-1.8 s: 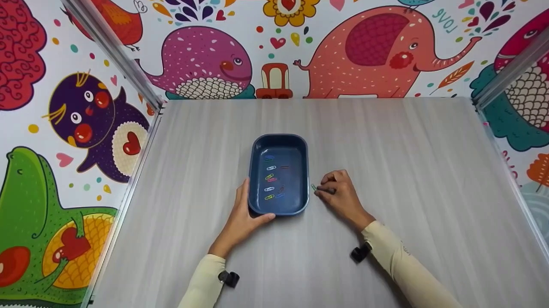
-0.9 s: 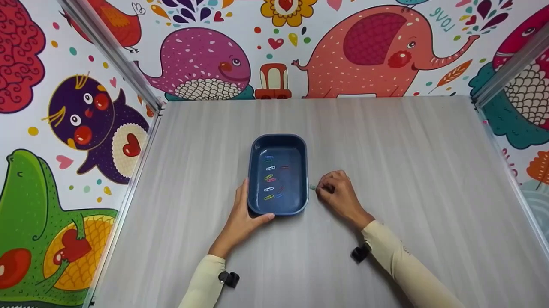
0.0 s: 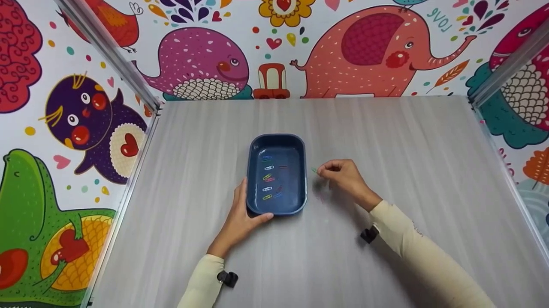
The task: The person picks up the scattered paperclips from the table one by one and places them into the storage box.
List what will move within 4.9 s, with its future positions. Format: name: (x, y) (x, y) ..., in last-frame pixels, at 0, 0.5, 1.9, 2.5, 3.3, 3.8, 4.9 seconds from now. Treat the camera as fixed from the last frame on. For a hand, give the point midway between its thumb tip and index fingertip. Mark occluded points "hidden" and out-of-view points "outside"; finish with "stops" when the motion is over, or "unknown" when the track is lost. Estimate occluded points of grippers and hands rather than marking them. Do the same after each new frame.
green paperclip: (314, 170) (297, 160) hidden hidden (281, 159) stops
right hand: (318, 176) (301, 167) (277, 161) (282, 159) (278, 158) (294, 163) (324, 191)

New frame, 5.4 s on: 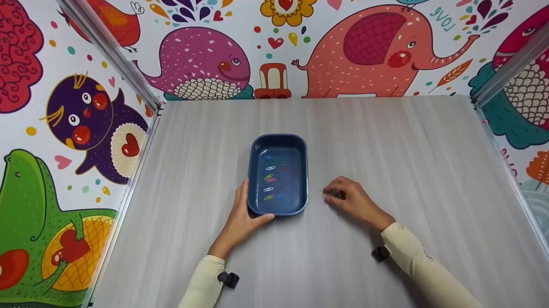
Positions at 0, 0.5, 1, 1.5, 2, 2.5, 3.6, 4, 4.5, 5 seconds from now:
pink paperclip: (326, 200) (325, 201) (326, 201) (328, 201) (327, 201) (324, 200) (300, 177) (291, 171) (285, 168) (283, 170)
right hand: (323, 200) (323, 203) (323, 204) (327, 206) (329, 206) (328, 205) (303, 183) (294, 177) (289, 173) (285, 176)

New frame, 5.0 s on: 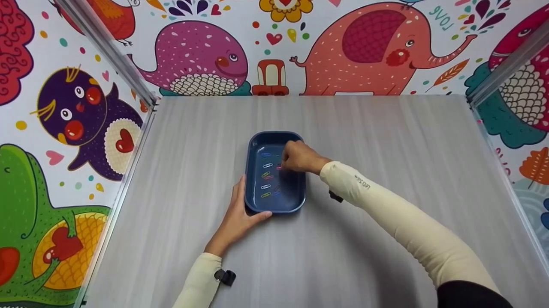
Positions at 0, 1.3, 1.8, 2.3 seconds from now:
right hand: (283, 173) (281, 170) (282, 163) (302, 166)

